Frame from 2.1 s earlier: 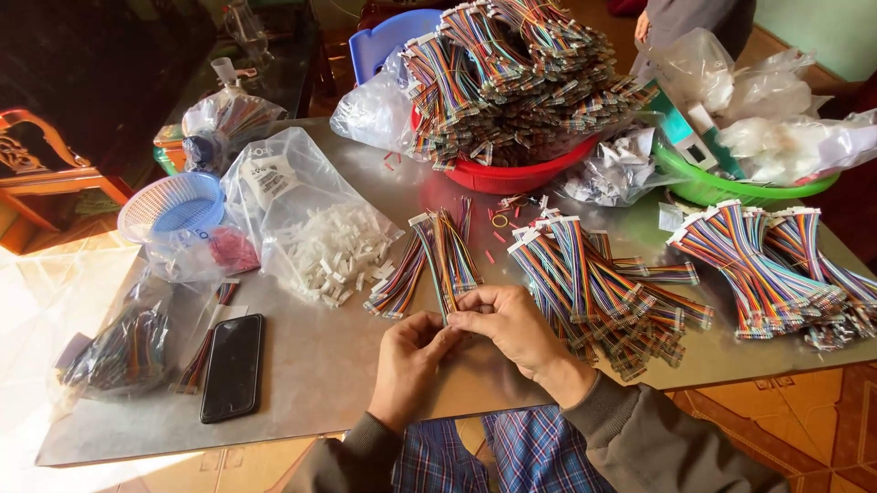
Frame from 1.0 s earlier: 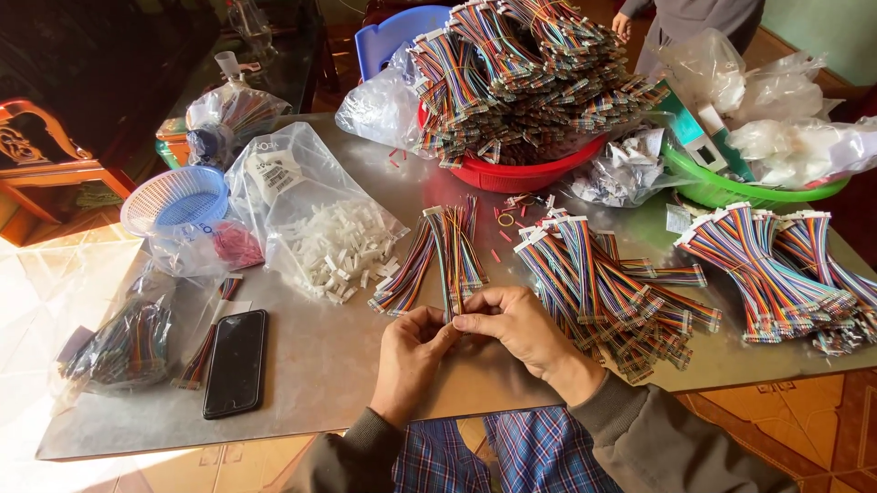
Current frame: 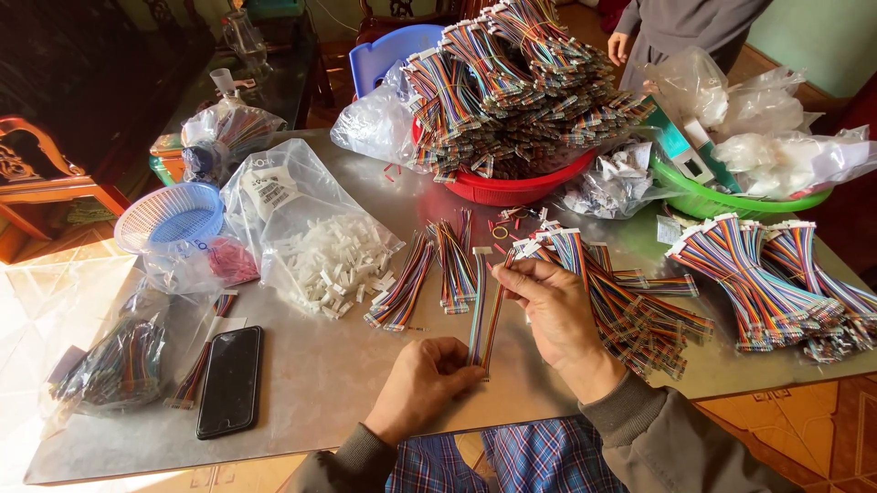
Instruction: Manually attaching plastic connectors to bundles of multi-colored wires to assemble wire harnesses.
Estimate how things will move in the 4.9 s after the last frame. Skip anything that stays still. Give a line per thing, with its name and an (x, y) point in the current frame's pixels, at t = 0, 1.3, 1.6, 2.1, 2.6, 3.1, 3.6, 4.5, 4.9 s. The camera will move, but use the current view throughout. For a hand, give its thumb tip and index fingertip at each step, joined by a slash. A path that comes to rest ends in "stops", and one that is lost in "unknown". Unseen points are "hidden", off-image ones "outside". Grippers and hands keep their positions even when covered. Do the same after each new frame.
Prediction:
multi-colored wire harness: (484, 312) (481, 351) (474, 350) (489, 353) (490, 347) (476, 337) (480, 343) (474, 337) (470, 335)
left hand: (484, 374)/(471, 381) (446, 328)/(442, 336) (447, 325)/(443, 336) (442, 336)/(444, 325) (443, 330)/(436, 329) (435, 321)/(441, 312) (439, 324)/(443, 313) (446, 336)/(444, 315) (443, 334)/(442, 313)
right hand: (500, 275)/(501, 271) (446, 339)/(448, 341) (443, 336)/(447, 341) (474, 306)/(475, 317) (484, 294)/(483, 302) (457, 322)/(456, 326) stops

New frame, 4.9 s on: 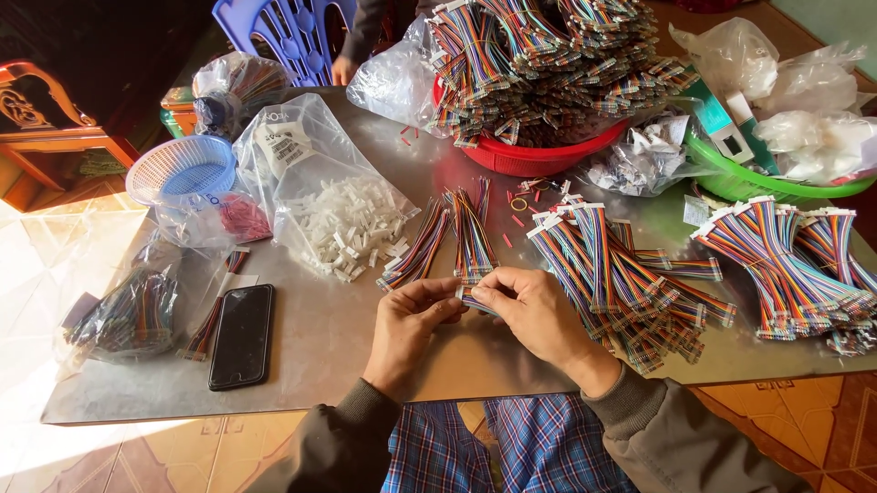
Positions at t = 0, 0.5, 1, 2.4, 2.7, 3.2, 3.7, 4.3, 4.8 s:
multi-colored wire harness: (485, 305) (486, 304) (471, 310) (602, 261) stops
multi-colored wire harness: hidden hidden hidden (429, 253) (425, 253) (481, 264) (501, 270) (461, 253) (474, 259)
left hand: (459, 303)/(458, 282) (461, 303)/(459, 282) (465, 299)/(468, 298) (413, 293)/(399, 285) (394, 278)/(393, 283) (462, 312)/(446, 299) (469, 314)/(470, 316) stops
right hand: (480, 292)/(474, 301) (474, 291)/(468, 300) (474, 294)/(470, 304) (469, 306)/(467, 300) (465, 310)/(467, 303) (470, 277)/(470, 293) (481, 266)/(484, 292) (462, 300)/(464, 307) (458, 305)/(456, 303)

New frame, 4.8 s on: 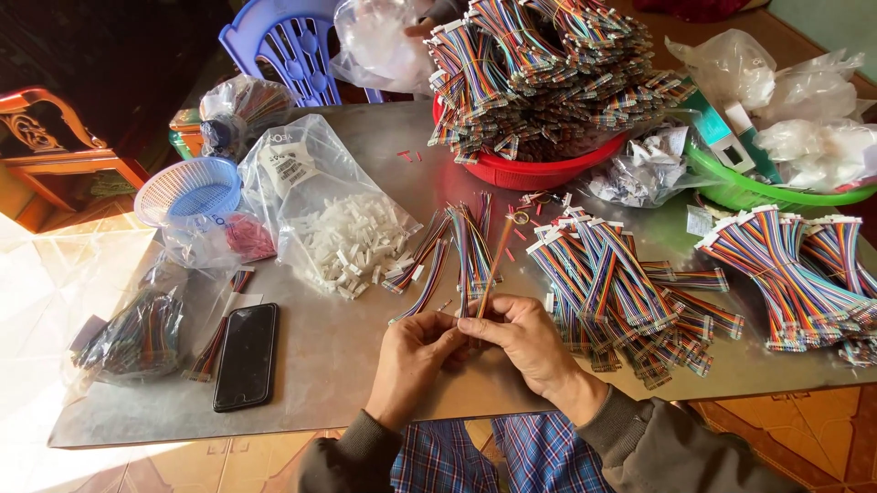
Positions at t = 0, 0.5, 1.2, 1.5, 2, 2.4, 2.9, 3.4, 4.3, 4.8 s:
multi-colored wire harness: (476, 277) (489, 290) (501, 343) (485, 366) (485, 371) (507, 379) (489, 331) (513, 319) (502, 304) (486, 309)
left hand: (469, 326)/(471, 337) (477, 341)/(476, 349) (472, 321)/(472, 321) (460, 317)/(458, 327) (459, 315)/(450, 328) (462, 325)/(459, 334) (454, 310)/(454, 330) (428, 282)/(418, 279) (412, 278)/(416, 271) (451, 304)/(456, 294)
right hand: (461, 324)/(459, 321) (472, 314)/(475, 311) (480, 307)/(488, 315) (457, 332)/(453, 334) (454, 337)/(455, 341) (460, 355)/(471, 354) (457, 331)/(459, 336) (478, 305)/(481, 311) (480, 309)/(483, 315) (477, 317)/(479, 323)

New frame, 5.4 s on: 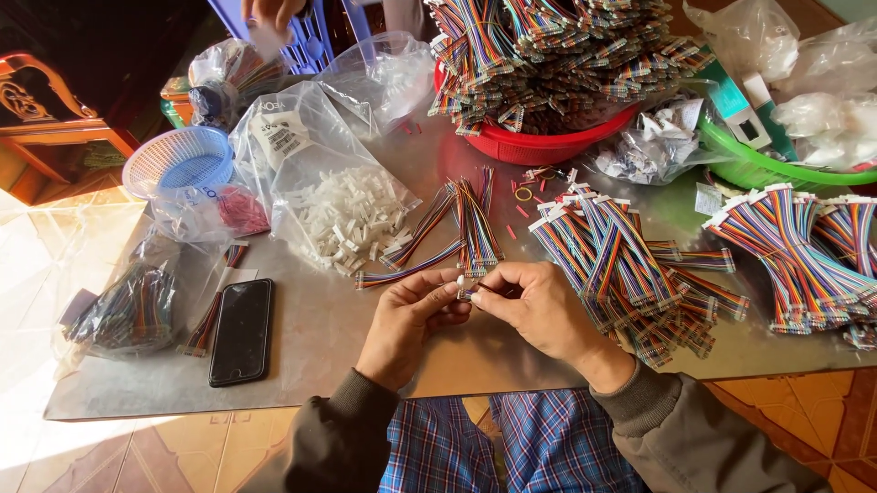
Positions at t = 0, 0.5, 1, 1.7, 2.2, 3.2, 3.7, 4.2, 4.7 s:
multi-colored wire harness: (486, 296) (497, 298) (498, 304) (495, 301) (497, 301) (515, 330) stops
left hand: (457, 285)/(461, 274) (462, 296)/(465, 276) (462, 299)/(462, 276) (462, 299)/(463, 276) (463, 298)/(465, 276) (465, 300)/(464, 276) stops

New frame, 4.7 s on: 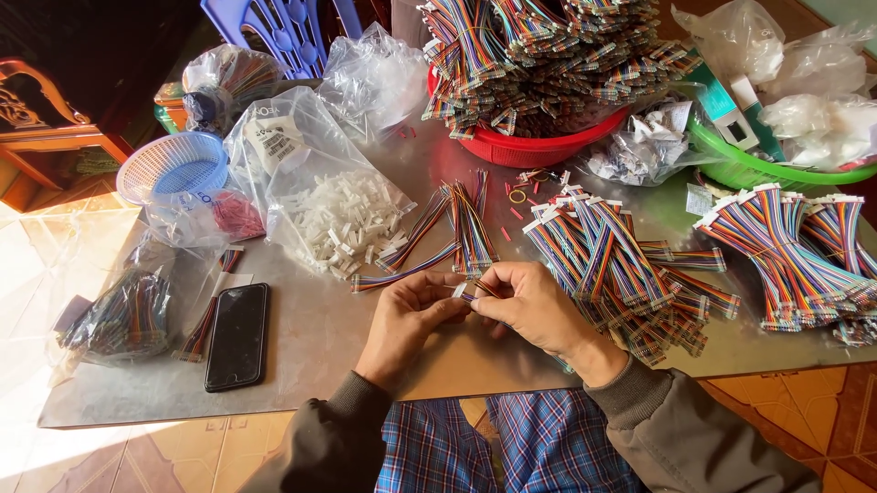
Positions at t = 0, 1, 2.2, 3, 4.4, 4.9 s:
multi-colored wire harness: (511, 327) (508, 329) (509, 326) (512, 337) (482, 302) (472, 302)
left hand: (465, 303)/(465, 281) (449, 293)/(453, 278) (451, 293)/(452, 271) (448, 289)/(450, 278) (457, 284)/(459, 301) (456, 285)/(460, 301)
right hand: (470, 306)/(478, 305) (461, 299)/(464, 302) (467, 283)/(466, 304) (464, 313)/(464, 304) (476, 298)/(471, 303) (460, 297)/(460, 309)

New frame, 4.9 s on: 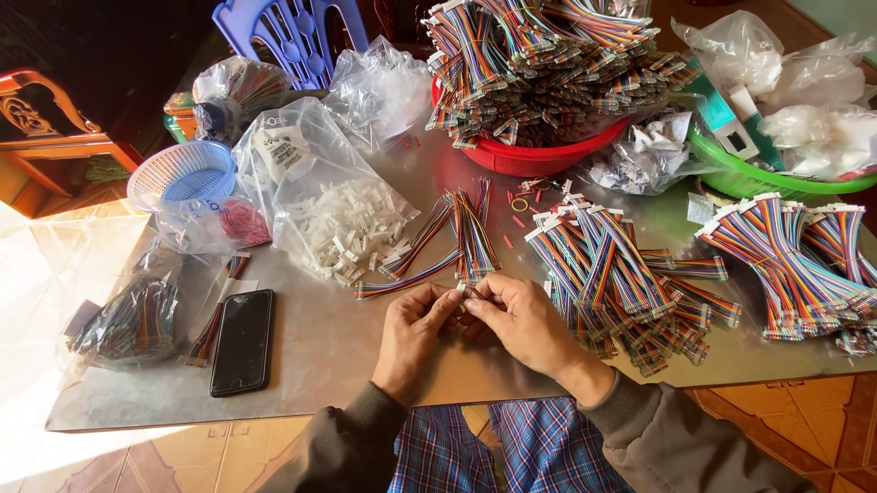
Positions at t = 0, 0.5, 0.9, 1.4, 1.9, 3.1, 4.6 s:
multi-colored wire harness: (476, 308) (481, 315) (519, 309) (466, 251) (486, 275) (493, 364) (516, 339)
white plastic connector: (462, 286) (460, 283) (503, 241) (454, 195) (485, 212) (531, 420) (573, 375)
left hand: (459, 291)/(463, 307) (452, 285)/(453, 311) (535, 367)/(511, 374) (477, 316)/(473, 327) (490, 337)/(482, 344) (473, 301)/(464, 302) (462, 305)/(460, 298)
right hand: (463, 303)/(463, 315) (462, 300)/(466, 313) (506, 257)/(495, 262) (469, 305)/(470, 304) (494, 276)/(492, 270) (463, 321)/(469, 323) (480, 293)/(480, 296)

